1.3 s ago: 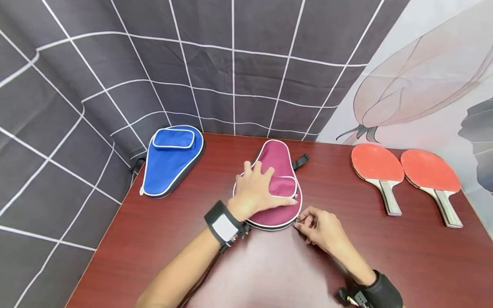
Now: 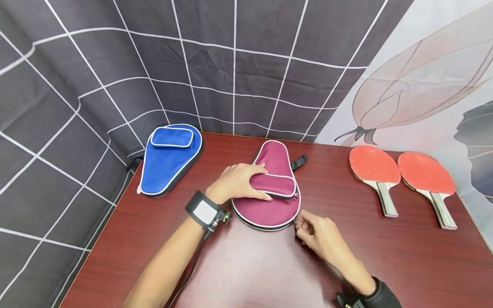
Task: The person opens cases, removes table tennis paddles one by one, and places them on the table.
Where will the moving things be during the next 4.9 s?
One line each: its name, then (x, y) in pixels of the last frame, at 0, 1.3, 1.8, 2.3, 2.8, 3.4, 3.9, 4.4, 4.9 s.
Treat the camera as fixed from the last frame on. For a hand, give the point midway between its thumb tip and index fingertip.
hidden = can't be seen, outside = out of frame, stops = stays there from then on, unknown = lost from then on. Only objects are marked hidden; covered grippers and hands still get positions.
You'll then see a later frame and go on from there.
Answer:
maroon paddle case: (270, 189) (270, 189) (271, 192) (273, 195) (273, 196) (274, 195) (273, 196) (275, 197) (279, 197)
left hand: (272, 187) (273, 187) (274, 190) (277, 194) (277, 197) (281, 170) (281, 171) (280, 170) (274, 170)
right hand: (304, 231) (290, 240) (283, 246) (274, 251) (269, 253) (269, 254) (272, 254) stops

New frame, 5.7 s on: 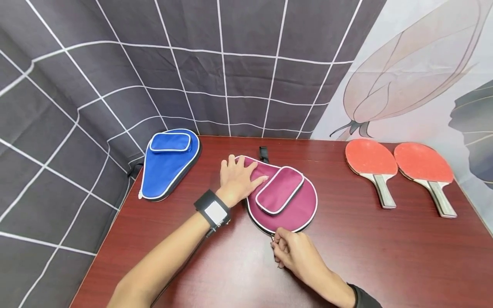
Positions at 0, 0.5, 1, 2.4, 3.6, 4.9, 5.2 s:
left hand: (265, 170) (263, 172) (261, 179) (258, 184) (254, 192) (281, 191) (283, 190)
right hand: (277, 248) (274, 248) (274, 249) (282, 237) (286, 228) (292, 231) (288, 231)

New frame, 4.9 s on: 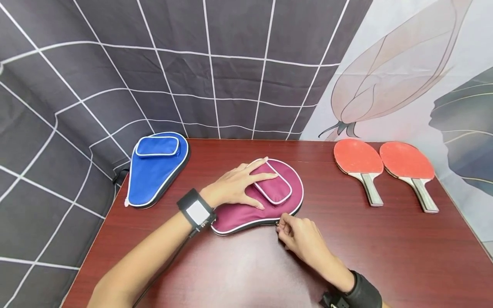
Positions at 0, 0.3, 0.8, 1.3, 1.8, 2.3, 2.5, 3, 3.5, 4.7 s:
left hand: (273, 193) (274, 192) (275, 189) (272, 181) (271, 177) (274, 180) (272, 208) (274, 207) (275, 208) (274, 204)
right hand: (284, 233) (280, 233) (280, 233) (274, 241) (275, 251) (279, 250) (282, 250) (282, 254) (265, 255) (289, 221)

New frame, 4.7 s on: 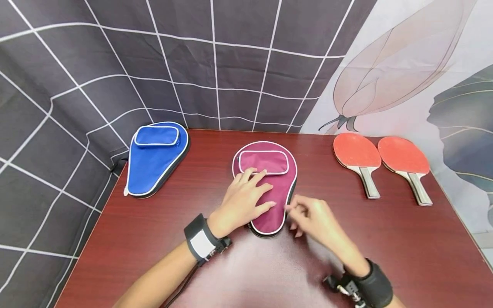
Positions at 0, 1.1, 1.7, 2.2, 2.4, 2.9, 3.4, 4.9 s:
maroon paddle case: (266, 184) (265, 181) (241, 189) (235, 191) stops
left hand: (276, 196) (276, 194) (216, 208) (199, 214) (198, 199) (191, 191) (186, 187) (185, 191)
right hand: (291, 213) (295, 199) (295, 199) (294, 199) (294, 199) (295, 200) (294, 201) (272, 186)

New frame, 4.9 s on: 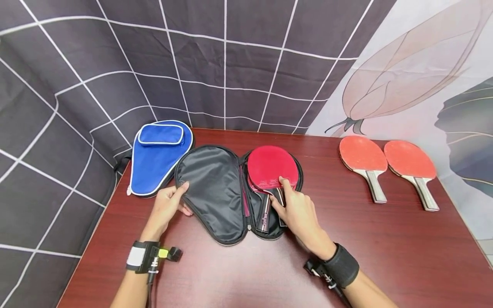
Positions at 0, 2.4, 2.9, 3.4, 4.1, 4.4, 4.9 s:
red paddle with dark handle: (274, 177) hidden hidden hidden (452, 254) stops

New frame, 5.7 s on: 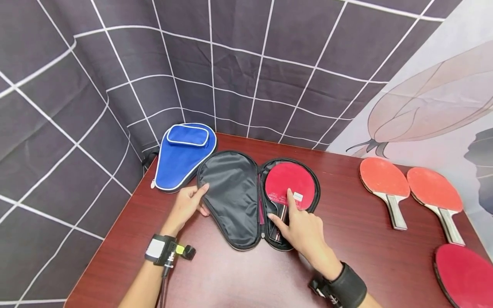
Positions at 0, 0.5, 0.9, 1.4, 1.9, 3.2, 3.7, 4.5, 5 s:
red paddle with dark handle and white sticker: (289, 194) (292, 192) (294, 192) (307, 201) (332, 217) (398, 269) (410, 273) stops
right hand: (283, 205) (292, 205) (299, 206) (315, 219) (340, 238) (405, 294) (418, 301) (398, 264) (349, 230)

